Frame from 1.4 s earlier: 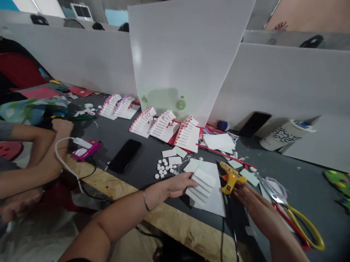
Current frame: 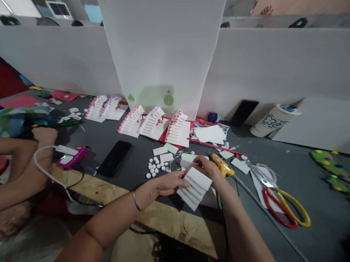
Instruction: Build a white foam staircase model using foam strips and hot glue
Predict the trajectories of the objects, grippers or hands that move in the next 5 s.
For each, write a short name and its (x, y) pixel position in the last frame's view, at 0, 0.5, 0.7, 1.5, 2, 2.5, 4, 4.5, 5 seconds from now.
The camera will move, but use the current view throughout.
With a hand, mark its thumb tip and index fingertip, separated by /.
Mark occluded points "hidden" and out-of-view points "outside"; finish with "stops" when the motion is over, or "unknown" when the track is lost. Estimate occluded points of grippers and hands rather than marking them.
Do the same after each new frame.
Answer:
white foam staircase model: (194, 188) (185, 168) (187, 169) (188, 171) (189, 171) (182, 160) (188, 169) (191, 172) (191, 172)
white foam strip: hidden (199, 156) (198, 159) (193, 160) (193, 159) (199, 176) (201, 156) (196, 160) (196, 160)
left hand: (192, 189)/(196, 180) (186, 170)/(186, 160) (187, 173)/(188, 162) (189, 174)/(191, 165) (189, 174)/(190, 165) (180, 162)/(183, 155) (187, 170)/(190, 161) (190, 175)/(193, 168) (190, 174)/(193, 168)
right hand: (194, 165)/(193, 164) (206, 157)/(205, 156) (204, 157)/(204, 158) (200, 159)/(201, 160) (200, 158)/(201, 160) (204, 172)/(206, 173) (208, 159)/(209, 161) (202, 158)/(204, 161) (202, 159)/(204, 161)

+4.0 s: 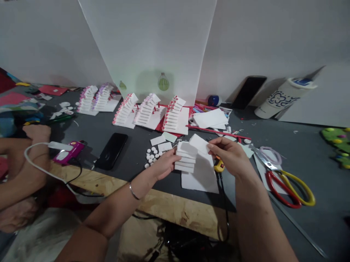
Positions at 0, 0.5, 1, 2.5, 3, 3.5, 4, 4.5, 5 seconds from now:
white foam strip: (200, 143) (194, 147) stops
left hand: (184, 159)/(188, 149) (188, 163)/(191, 156) stops

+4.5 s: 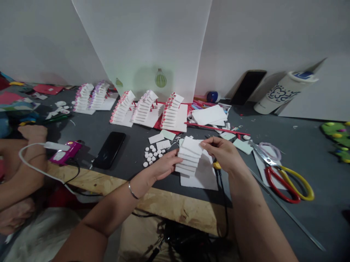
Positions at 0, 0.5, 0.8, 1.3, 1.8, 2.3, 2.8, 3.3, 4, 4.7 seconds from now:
yellow hot glue gun: (217, 164) (217, 164) (217, 164) (217, 164) (217, 164) (217, 164) (217, 164) (217, 164) (217, 164) (220, 149)
white foam staircase model: (188, 158) (188, 158) (188, 158) (187, 158) (187, 158) (187, 158) (187, 158) (187, 158) (196, 178) (182, 153)
white foam strip: (192, 145) (193, 145) (192, 144) (192, 145) (192, 146) (192, 145) (191, 144) (191, 144) (206, 170) (185, 141)
left hand: (186, 162)/(190, 153) (186, 162)/(191, 152) (186, 162)/(191, 152) (186, 163)/(191, 152) (186, 162)/(191, 152) (185, 161)/(190, 151) (185, 160)/(190, 149) (185, 161)/(190, 150) (187, 182)/(196, 174) (183, 153)/(184, 146)
right hand: (199, 143)/(202, 146) (199, 143)/(202, 146) (199, 143)/(202, 146) (199, 144)/(202, 146) (198, 144)/(203, 147) (199, 141)/(196, 143) (194, 147)/(193, 142) (197, 144)/(195, 144) (182, 139)/(184, 143) (219, 154)/(222, 159)

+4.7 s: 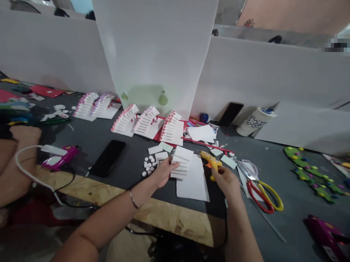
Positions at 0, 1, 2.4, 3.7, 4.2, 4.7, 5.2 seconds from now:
yellow hot glue gun: (212, 162) (211, 174) (200, 177) (201, 176) (203, 175) (205, 175) (209, 171)
right hand: (211, 167)/(214, 172) (197, 177)/(198, 173) (188, 180)/(192, 185) (189, 179)/(195, 187) (190, 177)/(197, 187) (191, 176)/(195, 184) unknown

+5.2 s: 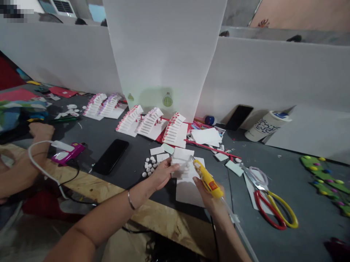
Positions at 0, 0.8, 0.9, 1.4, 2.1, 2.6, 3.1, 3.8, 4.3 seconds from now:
yellow hot glue gun: (210, 176) (217, 171) (215, 168) (212, 161) stops
white foam staircase model: (182, 164) (180, 165) (179, 165) (189, 184) (191, 194) (190, 184) (181, 166) (186, 173) (186, 172)
white foam strip: (184, 154) (181, 153) (180, 153) (197, 172) (200, 185) (197, 173) (184, 156) (190, 164) (190, 161)
white foam strip with pale green back: (167, 148) (167, 148) (167, 148) (167, 148) (167, 150) (174, 145) (204, 154) (197, 161) (215, 154)
left hand: (182, 166)/(182, 159) (178, 166)/(179, 161) (178, 165)/(178, 160) (183, 185)/(188, 177) (183, 195)/(191, 187) (184, 186)/(190, 178) (181, 167)/(181, 163) (186, 173)/(187, 167) (185, 172)/(186, 168)

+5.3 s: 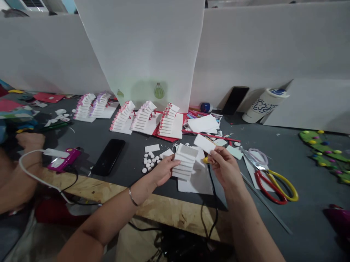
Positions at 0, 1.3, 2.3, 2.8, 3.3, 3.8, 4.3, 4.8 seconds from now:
white foam strip with pale green back: (205, 143) (193, 150) stops
right hand: (211, 152)/(212, 150) (201, 155)/(201, 150) stops

